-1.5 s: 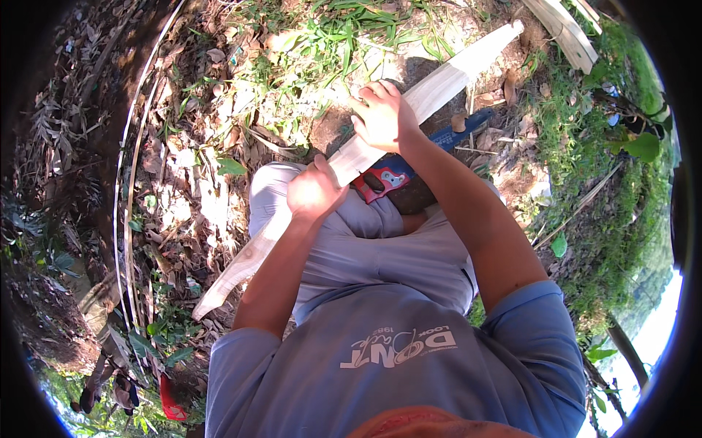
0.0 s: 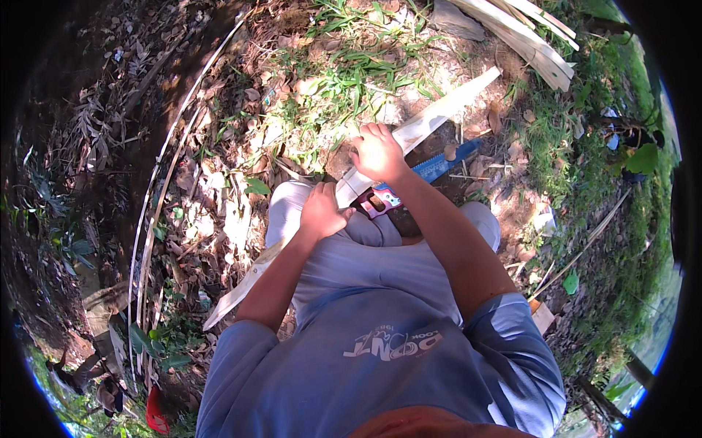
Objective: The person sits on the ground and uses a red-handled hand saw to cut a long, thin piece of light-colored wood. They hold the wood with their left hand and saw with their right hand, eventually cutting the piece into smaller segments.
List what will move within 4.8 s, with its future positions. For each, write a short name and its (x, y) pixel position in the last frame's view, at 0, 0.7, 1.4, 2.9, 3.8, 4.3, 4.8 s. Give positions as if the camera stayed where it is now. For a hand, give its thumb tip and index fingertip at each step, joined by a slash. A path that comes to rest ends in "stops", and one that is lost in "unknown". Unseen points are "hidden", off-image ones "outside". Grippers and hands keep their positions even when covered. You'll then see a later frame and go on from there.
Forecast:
light-colored wood piece with a knot: (258, 270) (255, 265) (265, 277) (259, 267) (268, 272) (263, 272) (245, 258)
light-colored wood piece: (428, 120) (440, 114) (443, 140) (430, 136) (436, 121) (434, 126) (444, 143)
left hand: (348, 207)/(330, 187) (349, 208)/(331, 193) (336, 225)/(321, 210) (342, 216)/(326, 194) (346, 214)/(332, 198) (345, 213)/(331, 197) (357, 215)/(352, 211)
right hand: (354, 155)/(362, 147) (360, 158)/(369, 159) (376, 174)/(384, 173) (361, 165)/(369, 160) (368, 163)/(380, 164) (368, 155)/(380, 154) (383, 184)/(390, 186)

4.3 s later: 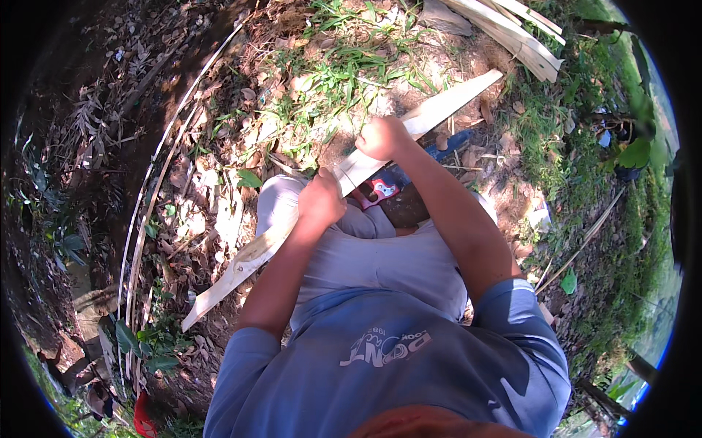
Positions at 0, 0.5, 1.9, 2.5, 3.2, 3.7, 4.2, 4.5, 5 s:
light-colored wood piece with a knot: (252, 256) (236, 244) (209, 46) (371, 74) (312, 85) (234, 152) (215, 172) (245, 154) (318, 155)
light-colored wood piece: (430, 113) (440, 136) (423, 83) (420, 77) (355, 78) (242, 129) (219, 153) (246, 136) (318, 139)
left hand: (340, 198)/(326, 181) (352, 205)/(347, 201) (313, 90)/outside (435, 163)/(419, 17) (388, 140)/(374, 40) (122, 121)/(131, 114) (83, 175)/(97, 163) (81, 190)/(90, 174) (151, 176)/(161, 167)
right hand: (365, 140)/(376, 141) (379, 175)/(386, 178) (439, 18)/(405, 68) (408, 45)/(384, 51) (365, 46)/(358, 28) (383, 196)/(406, 164) (408, 190)/(417, 184) (394, 140)/(368, 145) (426, 128)/(414, 120)

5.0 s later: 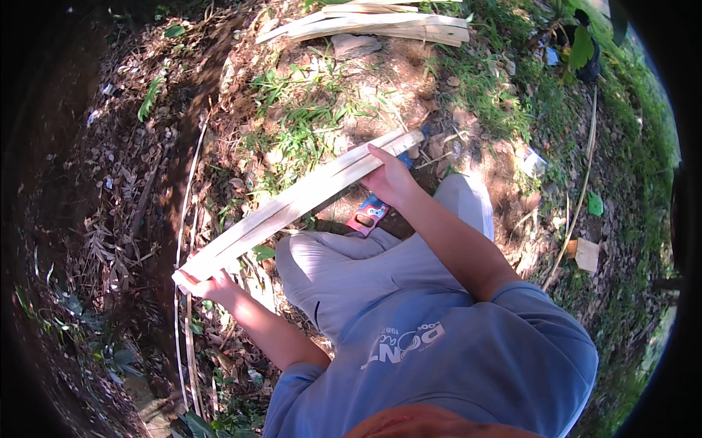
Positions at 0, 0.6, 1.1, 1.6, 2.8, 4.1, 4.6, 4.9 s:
light-colored wood piece with a knot: (298, 208) (343, 176) (351, 180) (442, 169) (570, 217) (568, 225) stops
light-colored wood piece: (293, 196) (340, 161) (347, 166) (438, 154) (575, 199) (568, 217) stops
left hand: (176, 274)/(182, 265) (225, 219)/(230, 210) (226, 219)/(234, 210) (300, 155)/(314, 144) (227, 203)/(238, 205) (357, 165)/(373, 158) (304, 166)/(342, 152) (318, 181)/(333, 182)
right hand: (371, 146)/(360, 145) (441, 130)/(428, 132) (462, 125)/(442, 117) (417, 172)/(411, 156) (552, 205)/(559, 217) (377, 148)/(360, 157) (428, 161)/(428, 147) (519, 216)/(523, 220)

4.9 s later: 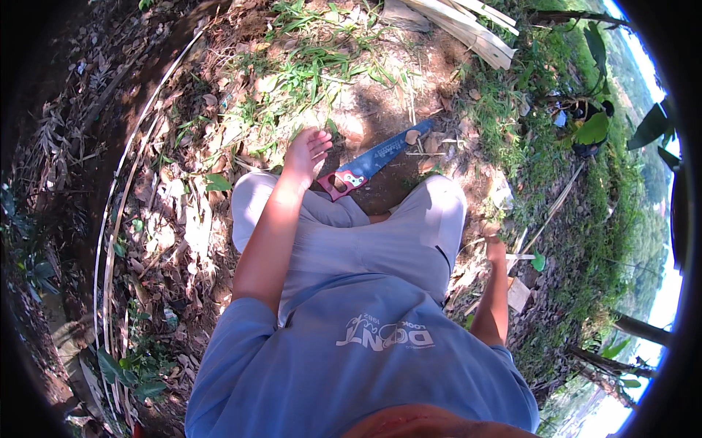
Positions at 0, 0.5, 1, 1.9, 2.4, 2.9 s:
left hand: (309, 128)/(322, 134) (358, 146)/(356, 153) (359, 116)/(354, 116) (399, 146)/(401, 122) (403, 163)/(441, 165) (361, 196)/(380, 189)
right hand: (479, 233)/(480, 238) (424, 331)/(419, 335) (400, 345)/(395, 349) (412, 354)/(408, 355) (445, 352)/(439, 356) (540, 206)/(538, 204)

